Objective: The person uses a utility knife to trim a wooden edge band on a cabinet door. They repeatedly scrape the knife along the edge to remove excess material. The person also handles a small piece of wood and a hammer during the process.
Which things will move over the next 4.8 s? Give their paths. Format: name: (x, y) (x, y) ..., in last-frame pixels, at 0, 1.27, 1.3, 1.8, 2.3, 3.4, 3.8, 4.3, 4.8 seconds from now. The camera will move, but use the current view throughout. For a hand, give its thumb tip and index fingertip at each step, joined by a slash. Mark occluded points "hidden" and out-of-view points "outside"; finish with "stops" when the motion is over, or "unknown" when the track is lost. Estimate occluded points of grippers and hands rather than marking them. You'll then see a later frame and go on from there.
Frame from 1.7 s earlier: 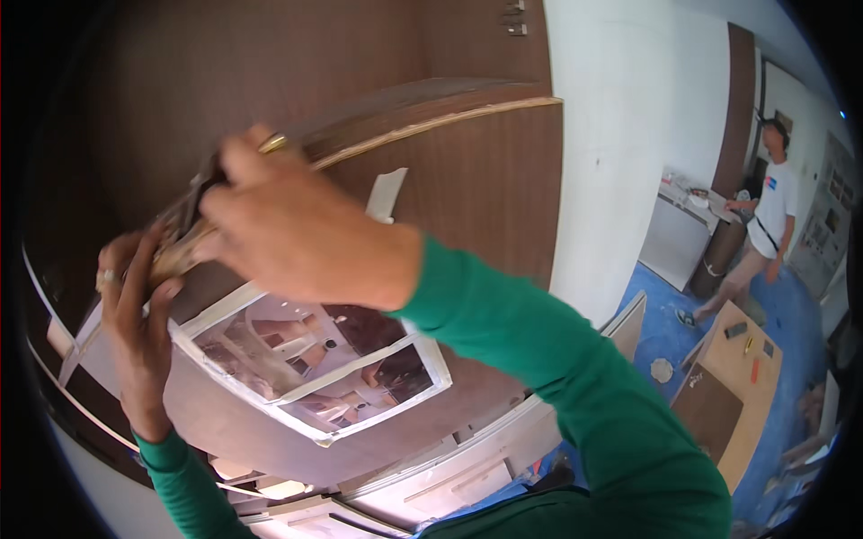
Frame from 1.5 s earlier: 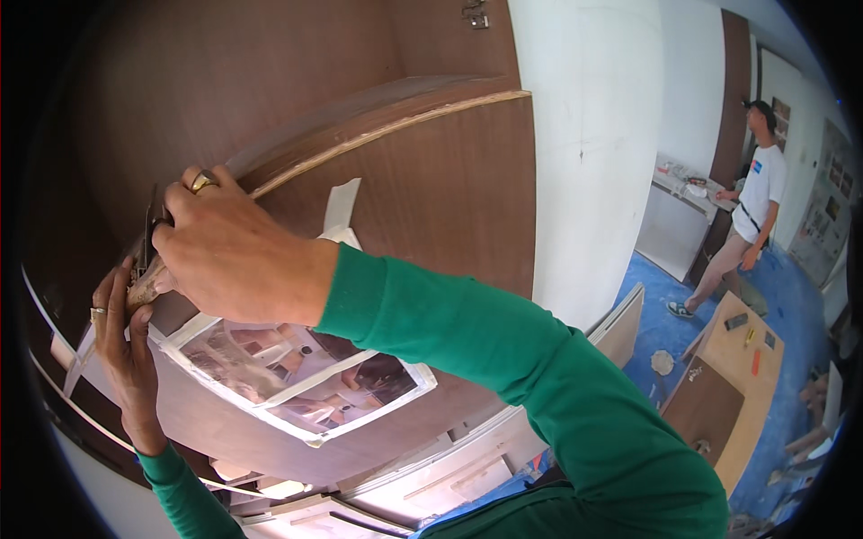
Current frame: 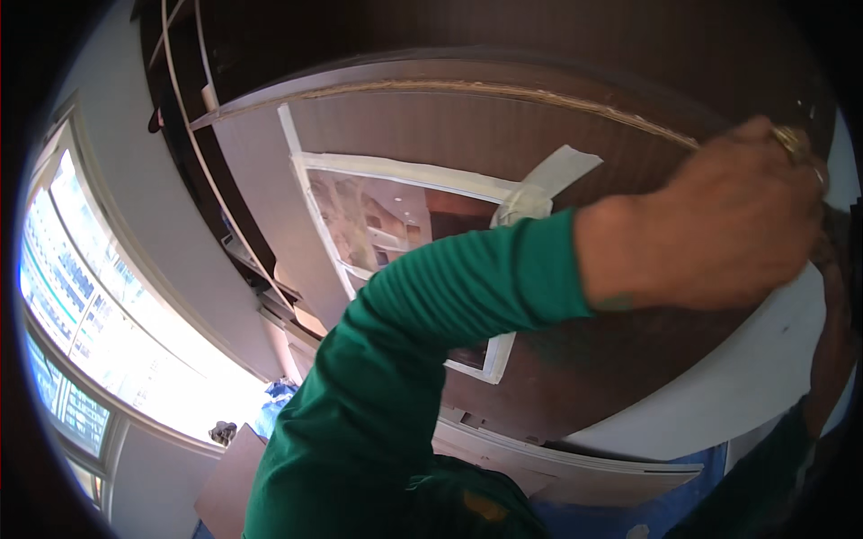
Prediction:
wooden hand plane: (823, 226) (213, 117) (213, 115) (345, 62) (815, 234) (353, 79) (230, 111) (257, 277) (406, 418)
left hand: (778, 273)/(774, 242) (210, 124)/(212, 104) (205, 124)/(208, 105) (308, 86)/(318, 36) (787, 238)/(815, 202) (322, 119)/(310, 75) (224, 119)/(226, 94) (245, 283)/(268, 269) (396, 392)/(410, 398)
right hand: (829, 260)/(834, 228) (217, 122)/(235, 105) (214, 122)/(231, 104) (359, 91)/(400, 46) (826, 267)/(831, 239) (386, 92)/(423, 47) (229, 119)/(249, 105) (280, 301)/(297, 298) (414, 439)/(395, 428)

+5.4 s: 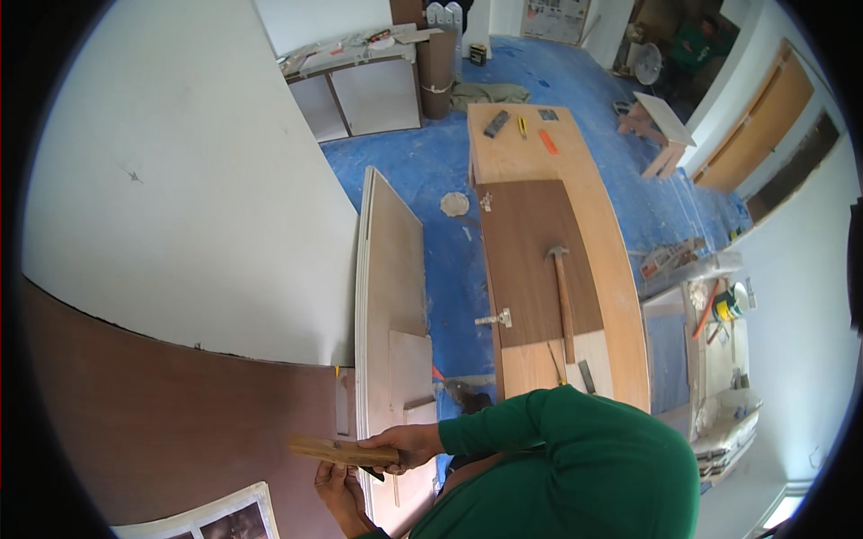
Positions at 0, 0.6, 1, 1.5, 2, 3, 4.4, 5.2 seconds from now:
wooden hand plane: (345, 453) (347, 378) (340, 395) (346, 399) (356, 404) (362, 411) hidden hidden
left hand: (339, 461)/(335, 450) (331, 437)/(340, 449) (339, 394)/(314, 394) (343, 399)/(332, 402) (355, 412)/(351, 411) (330, 417)/(332, 411) unknown
right hand: (358, 442)/(363, 466) (367, 369)/(353, 385) (360, 393)/(374, 400) (367, 396)/(383, 392) (375, 407)/(383, 397) (384, 398)/(370, 382) unknown

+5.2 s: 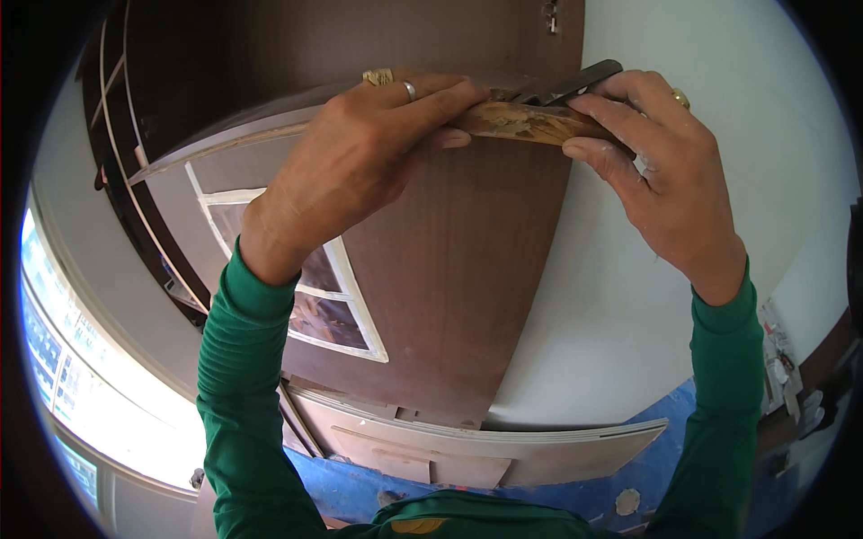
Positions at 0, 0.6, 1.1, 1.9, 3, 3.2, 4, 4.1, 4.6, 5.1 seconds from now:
wooden hand plane: (519, 120) (517, 124) (256, 135) (575, 135) (205, 153) (168, 169) (179, 309) (227, 366) (368, 426) (446, 437)
left hand: (452, 139)/(488, 89) (441, 139)/(457, 107) (234, 155)/(237, 120) (511, 148)/(537, 107) (180, 177)/(180, 153) (166, 180)/(161, 159) (177, 310)/(181, 298) (218, 367)/(230, 357) (338, 405)/(358, 410) (437, 441)/(435, 437)
right hand: (587, 149)/(586, 102) (573, 150)/(586, 110) (269, 154)/(277, 118) (621, 170)/(632, 127) (238, 160)/(234, 130) (178, 175)/(169, 156) (178, 323)/(185, 314) (232, 373)/(238, 354) (362, 447)/(372, 441) (443, 457)/(439, 459)

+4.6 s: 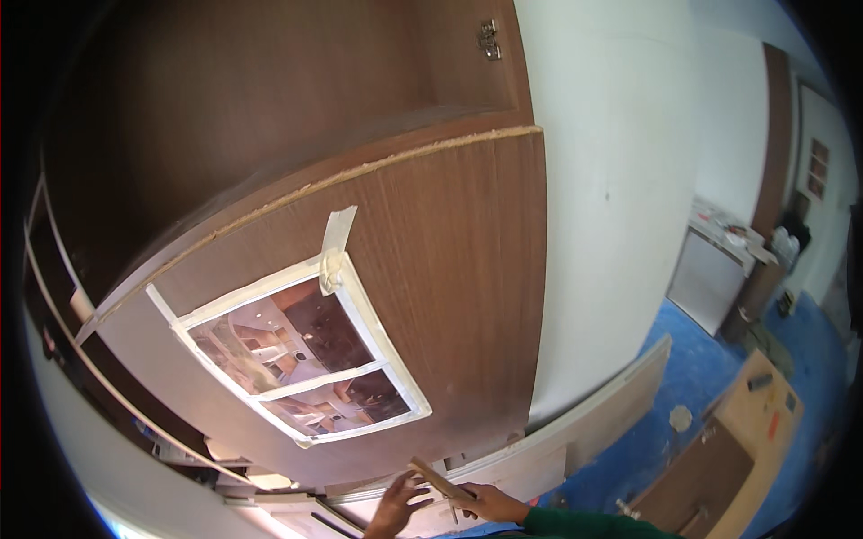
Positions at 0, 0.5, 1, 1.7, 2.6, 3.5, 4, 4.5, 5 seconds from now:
wooden hand plane: (442, 484) (517, 450) (512, 471) (524, 468) (531, 458) (526, 454) (537, 447) (544, 420) (528, 162)
left hand: (405, 480)/(423, 475) (511, 458)/(506, 458) (499, 485)/(501, 481) (510, 164)/(517, 126) (427, 166)/(441, 127) (455, 137)/(442, 136) (454, 387)/(429, 353) (521, 448)/(507, 410) (506, 206)/(480, 128)
right hand: (451, 504)/(453, 494) (528, 465)/(525, 471) (527, 474)/(527, 487) (542, 476)/(532, 480) (547, 471)/(546, 473) (544, 470)/(542, 472) (557, 445)/(552, 448) (562, 406)/(540, 410) (578, 192)/(567, 135)

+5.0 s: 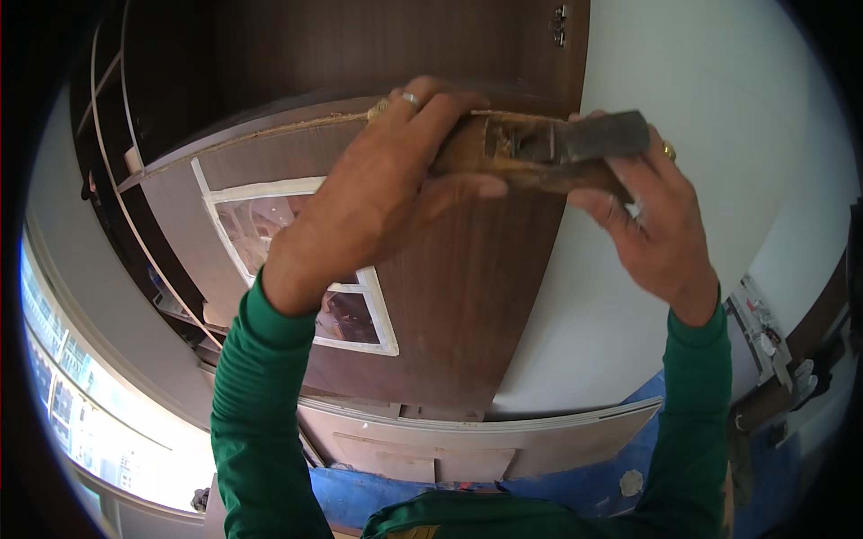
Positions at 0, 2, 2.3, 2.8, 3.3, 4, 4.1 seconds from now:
wooden hand plane: (523, 150) (139, 179) (129, 182) (267, 370) (351, 384) (125, 190) (126, 183)
left hand: (487, 186)/(482, 103) (138, 190)/(138, 164) (125, 197)/(128, 174) (248, 378)/(274, 387) (325, 395)/(341, 385) (129, 211)/(119, 190) (129, 201)/(121, 180)
right hand: (569, 199)/(580, 136) (144, 187)/(153, 175) (132, 200)/(140, 182) (248, 400)/(277, 371) (333, 410)/(341, 395) (134, 215)/(137, 178) (134, 203)/(138, 169)

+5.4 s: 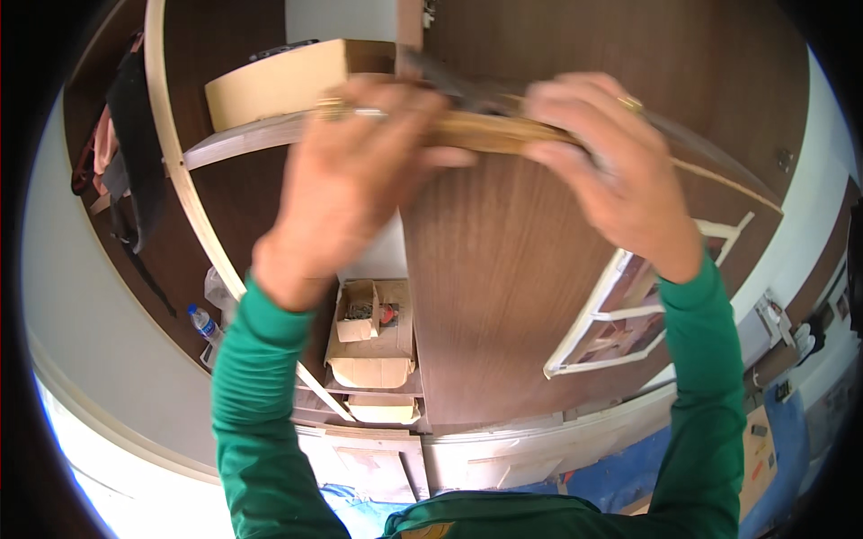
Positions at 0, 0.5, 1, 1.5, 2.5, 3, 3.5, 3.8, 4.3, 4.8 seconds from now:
wooden hand plane: (483, 129) (580, 141) (344, 134) (691, 168) (297, 137) (643, 151) (777, 202) (759, 187) (378, 101) (332, 134)
left hand: (426, 152)/(420, 92) (538, 170)/(547, 112) (316, 154)/(297, 100) (666, 183)/(686, 146) (279, 163)/(266, 120) (605, 163)/(615, 115) (772, 214)/(766, 194) (754, 209)/(754, 177) (364, 139)/(344, 74) (272, 161)/(268, 115)
right hand: (526, 151)/(529, 109) (613, 164)/(620, 135) (438, 142)/(444, 132) (714, 187)/(716, 165) (367, 142)/(380, 125) (666, 180)/(676, 162) (779, 207)/(778, 189) (766, 198)/(761, 179) (461, 115)/(472, 78) (366, 162)/(384, 126)

